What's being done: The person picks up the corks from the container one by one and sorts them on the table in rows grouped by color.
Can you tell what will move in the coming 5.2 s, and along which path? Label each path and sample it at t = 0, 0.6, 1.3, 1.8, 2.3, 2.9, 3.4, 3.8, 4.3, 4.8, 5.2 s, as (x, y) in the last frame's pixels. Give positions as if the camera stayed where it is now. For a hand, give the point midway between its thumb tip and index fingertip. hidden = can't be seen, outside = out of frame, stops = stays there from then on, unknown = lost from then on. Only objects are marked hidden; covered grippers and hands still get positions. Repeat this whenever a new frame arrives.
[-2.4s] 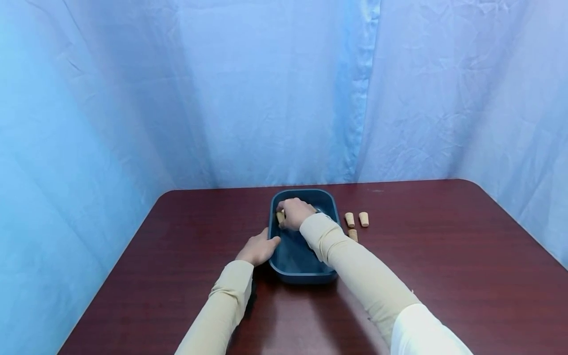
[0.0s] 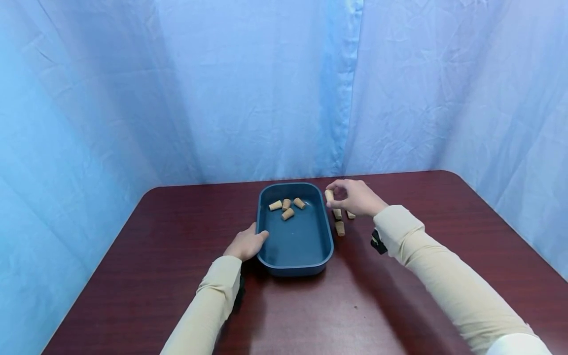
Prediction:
light beige cork: (329, 196) (350, 200) (364, 208) stops
right hand: (331, 197) (353, 201) (366, 208) (367, 211) (367, 211) (367, 210) (368, 209) (373, 206) (341, 195) (308, 192) (290, 196)

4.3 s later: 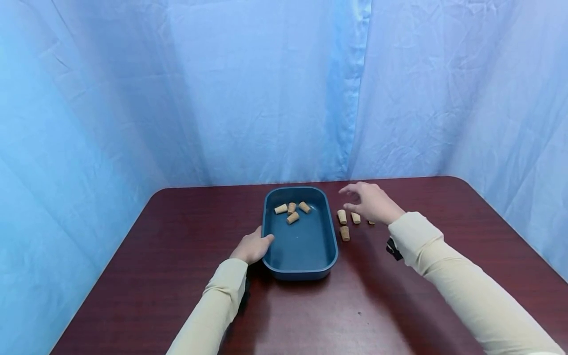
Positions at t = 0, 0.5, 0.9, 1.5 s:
right hand: (346, 200) (313, 197) (295, 200) (284, 203)

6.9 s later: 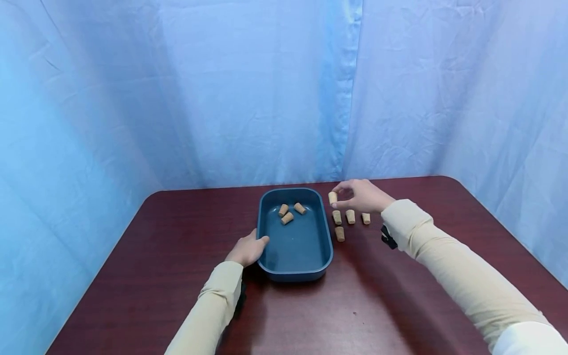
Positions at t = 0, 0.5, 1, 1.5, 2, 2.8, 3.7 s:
light beige cork: (333, 198) (356, 203) (375, 211) (380, 216) stops
right hand: (337, 200) (360, 204) (377, 212) (383, 217) (383, 217) (382, 215) (380, 212)

